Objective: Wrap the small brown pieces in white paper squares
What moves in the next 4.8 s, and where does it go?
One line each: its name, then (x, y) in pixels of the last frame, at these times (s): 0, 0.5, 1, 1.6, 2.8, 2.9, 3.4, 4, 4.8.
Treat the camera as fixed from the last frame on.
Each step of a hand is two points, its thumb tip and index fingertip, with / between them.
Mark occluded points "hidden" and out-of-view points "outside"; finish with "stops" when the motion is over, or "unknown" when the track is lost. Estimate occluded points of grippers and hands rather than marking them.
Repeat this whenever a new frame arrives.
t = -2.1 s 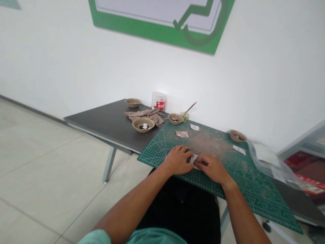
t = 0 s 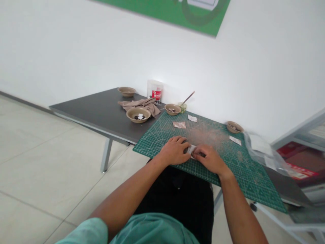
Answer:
small brown piece: (194, 155) (197, 147) (192, 153) (196, 153) (195, 153) (193, 151) (193, 149) (192, 149) (195, 149)

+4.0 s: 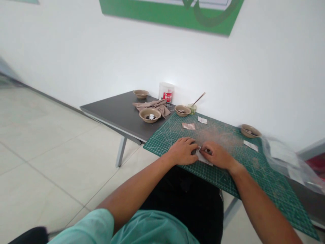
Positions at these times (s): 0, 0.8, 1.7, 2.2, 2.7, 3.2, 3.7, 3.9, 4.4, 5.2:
small brown piece: (202, 150) (205, 151) (205, 157) (203, 157) (201, 150) (205, 149) (206, 150) (205, 158) (203, 156) (207, 156)

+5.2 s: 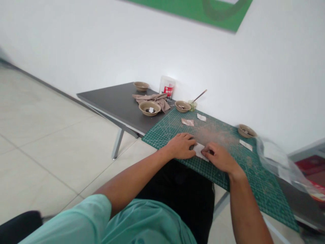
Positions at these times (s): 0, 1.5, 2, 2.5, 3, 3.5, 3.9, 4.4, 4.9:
small brown piece: (203, 151) (204, 188) (205, 178) (199, 178) (200, 179) (199, 180) (200, 180) (244, 176) (235, 168)
left hand: (195, 152)/(197, 145) (188, 161)/(195, 156) (203, 184)/(206, 174) (195, 181)/(204, 178) (204, 184)/(202, 182) (200, 171)/(202, 181) (202, 189)/(206, 178) (198, 180)/(203, 168) (200, 179)/(205, 170)
right hand: (202, 151)/(203, 153) (207, 186)/(206, 184) (206, 181)/(206, 178) (203, 182)/(202, 177) (204, 184)/(201, 175) (203, 184)/(201, 173) (204, 183)/(201, 175) (236, 171)/(236, 168) (231, 167)/(229, 166)

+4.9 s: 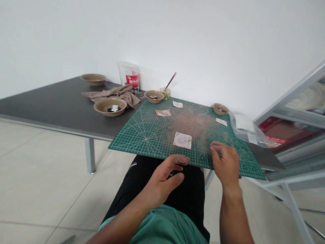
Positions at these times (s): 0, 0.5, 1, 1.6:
small brown piece: (215, 148) (190, 179) (187, 178) (187, 178)
left hand: (184, 174)/(187, 162) (192, 187)/(197, 175) stops
right hand: (212, 148)/(210, 148) (195, 181)/(194, 181) (192, 178)/(189, 173) (192, 177)/(188, 172)

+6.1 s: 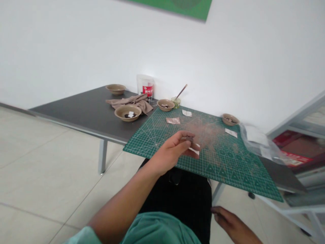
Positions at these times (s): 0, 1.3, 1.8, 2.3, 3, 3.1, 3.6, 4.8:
white paper square: (193, 149) (191, 149) (189, 141) (189, 141) stops
small brown piece: (189, 140) (197, 139) (190, 134) (190, 135) (190, 138) (190, 140) stops
left hand: (194, 143)/(195, 138) (184, 150)/(189, 143) (185, 143)/(185, 137) (183, 144)/(185, 136) stops
right hand: (217, 216)/(212, 208) (195, 142)/(193, 139) (190, 135)/(189, 134) (191, 137)/(187, 136) (189, 140)/(188, 141) (189, 141)/(187, 141) stops

